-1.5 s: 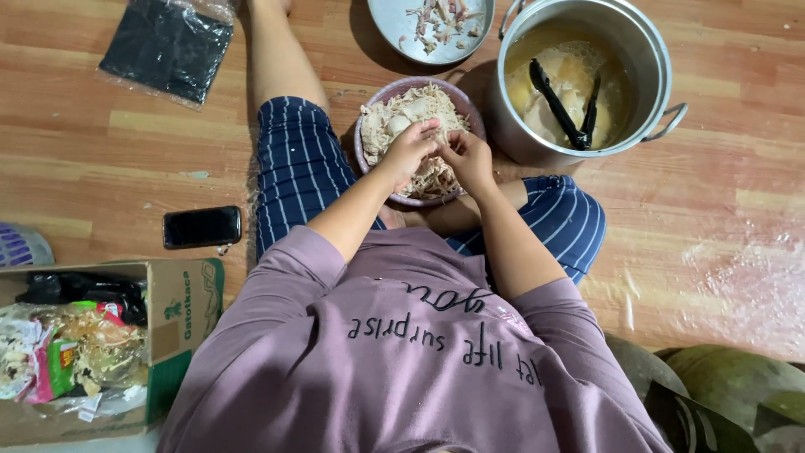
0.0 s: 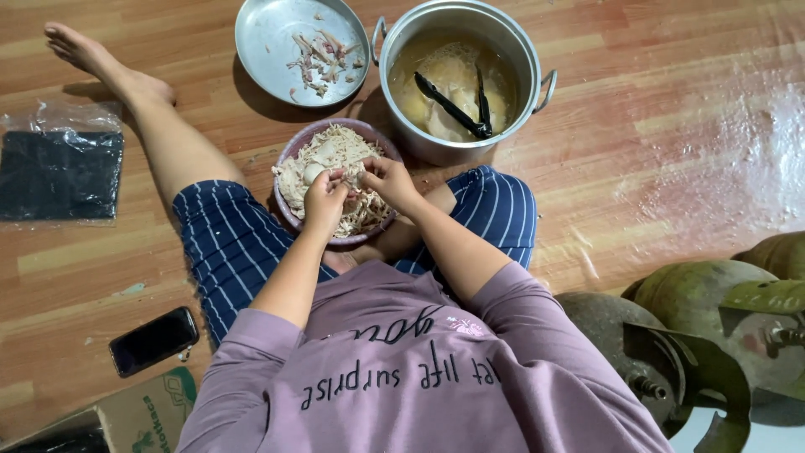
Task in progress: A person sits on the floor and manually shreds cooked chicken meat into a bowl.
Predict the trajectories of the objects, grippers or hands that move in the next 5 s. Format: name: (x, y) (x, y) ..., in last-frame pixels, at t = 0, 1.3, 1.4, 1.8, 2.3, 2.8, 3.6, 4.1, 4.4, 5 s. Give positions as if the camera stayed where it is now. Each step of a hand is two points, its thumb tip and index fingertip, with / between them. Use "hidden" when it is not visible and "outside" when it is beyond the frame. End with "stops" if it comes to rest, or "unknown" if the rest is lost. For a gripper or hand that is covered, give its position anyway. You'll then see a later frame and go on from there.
left hand: (347, 189)/(347, 174) (348, 180)/(344, 171) (345, 180)/(344, 177) (348, 185)/(347, 178) (347, 183)/(346, 178) (348, 186)/(338, 180) (350, 181)/(336, 172) (352, 186)/(342, 183) (340, 181)/(329, 174) (341, 185)/(335, 180)

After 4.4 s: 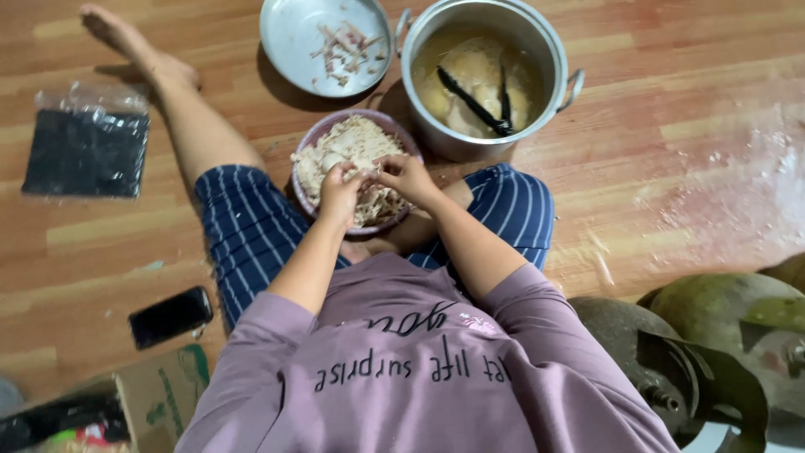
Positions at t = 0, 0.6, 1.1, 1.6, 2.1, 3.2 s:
right hand: (375, 180)/(375, 167) (378, 175)/(373, 172) (388, 164)/(382, 162) (373, 178)/(372, 172) (369, 179)/(373, 170) (382, 162)/(379, 161)

